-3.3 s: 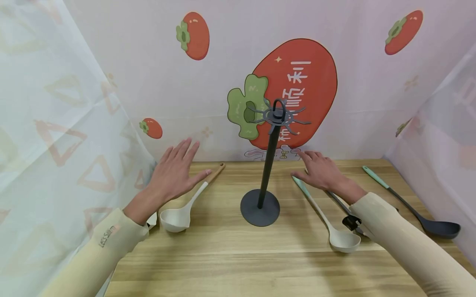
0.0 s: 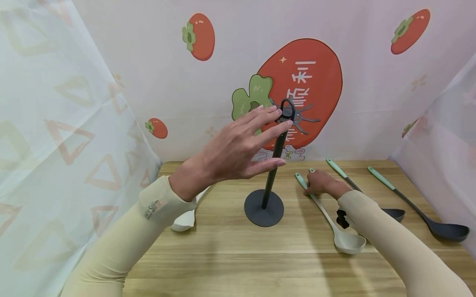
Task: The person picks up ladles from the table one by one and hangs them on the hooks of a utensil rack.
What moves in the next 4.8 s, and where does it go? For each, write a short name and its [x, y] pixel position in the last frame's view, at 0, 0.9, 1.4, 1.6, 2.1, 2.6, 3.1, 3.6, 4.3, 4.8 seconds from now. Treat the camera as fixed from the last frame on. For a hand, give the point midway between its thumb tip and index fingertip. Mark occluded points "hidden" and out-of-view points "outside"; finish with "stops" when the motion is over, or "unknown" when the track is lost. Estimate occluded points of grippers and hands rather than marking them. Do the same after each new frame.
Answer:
white ladle with mint handle: [330, 222] [331, 221] [330, 221] [330, 221] [330, 220] [329, 217] [329, 212] [326, 208] [324, 196] [326, 188]
left hand: [285, 144] [284, 145] [283, 147] [282, 147] [280, 148] [277, 148] [276, 148] unknown
right hand: [305, 193] [305, 191] [305, 191] [305, 191] [308, 190] [309, 188] [309, 183] [310, 179] [314, 170] [318, 165]

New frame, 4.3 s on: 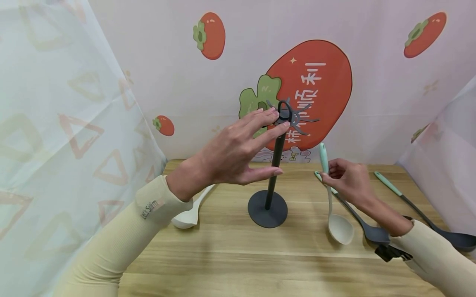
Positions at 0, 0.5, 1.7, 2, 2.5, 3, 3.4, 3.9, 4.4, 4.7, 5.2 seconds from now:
white ladle with mint handle: [330, 200] [333, 192] [331, 177] [331, 174] [327, 172] [322, 171] [317, 171] [313, 171] [307, 170] [302, 169] [297, 169]
right hand: [320, 173] [325, 167] [327, 155] [326, 151] [320, 151] [315, 150] [310, 149] [305, 150] [299, 149] [296, 149] [293, 151]

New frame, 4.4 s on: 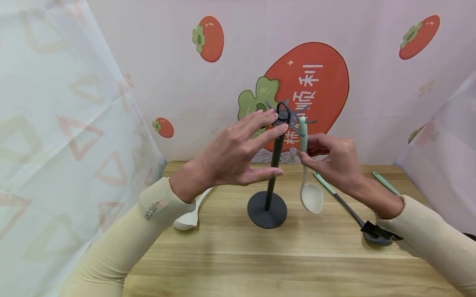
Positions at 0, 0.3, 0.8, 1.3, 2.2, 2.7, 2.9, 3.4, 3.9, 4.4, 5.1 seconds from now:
white ladle with mint handle: [305, 170] [300, 169] [295, 169] [290, 167] [288, 168] [286, 169] stops
right hand: [297, 150] [294, 150] [292, 151] [289, 150] [287, 151] [289, 155] [288, 157] [304, 153] [310, 146] [317, 146] [321, 152]

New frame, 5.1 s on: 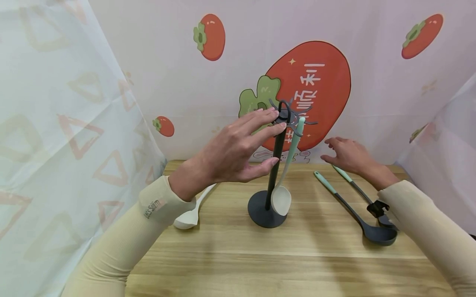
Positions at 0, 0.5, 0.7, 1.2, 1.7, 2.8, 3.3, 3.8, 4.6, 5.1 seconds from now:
left hand: [277, 142] [277, 142] [277, 142] [277, 142] [278, 143] [282, 139] [282, 138] [282, 134] stops
right hand: [322, 151] [326, 155] [329, 158] [329, 166] [323, 174] [325, 191] [325, 190] stops

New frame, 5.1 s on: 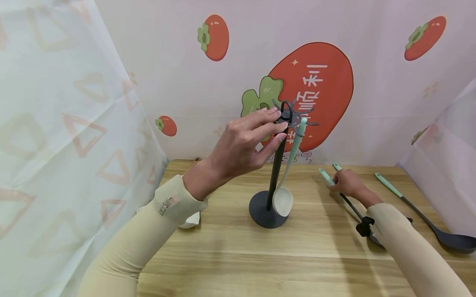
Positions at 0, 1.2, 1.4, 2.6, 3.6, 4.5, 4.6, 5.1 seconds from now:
black ladle with mint handle: [354, 209] [358, 207] [359, 208] [362, 207] [364, 204] [356, 192] [355, 190] [348, 183]
right hand: [330, 189] [335, 181] [337, 181] [342, 182] [349, 180] [344, 168] [343, 167] [337, 162]

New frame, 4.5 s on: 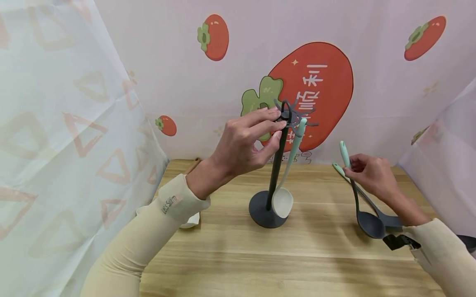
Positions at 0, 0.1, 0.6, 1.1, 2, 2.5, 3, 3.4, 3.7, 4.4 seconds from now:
black ladle with mint handle: [356, 192] [355, 190] [347, 183] [344, 176] [339, 166] [335, 162] [332, 157] [328, 156] [327, 155] [324, 156]
left hand: [280, 127] [280, 128] [279, 127] [278, 127] [285, 137] [289, 137] [290, 136] [291, 134] stops
right hand: [343, 168] [343, 167] [337, 161] [335, 154] [332, 144] [330, 141] [327, 136] [323, 135] [321, 135] [317, 137]

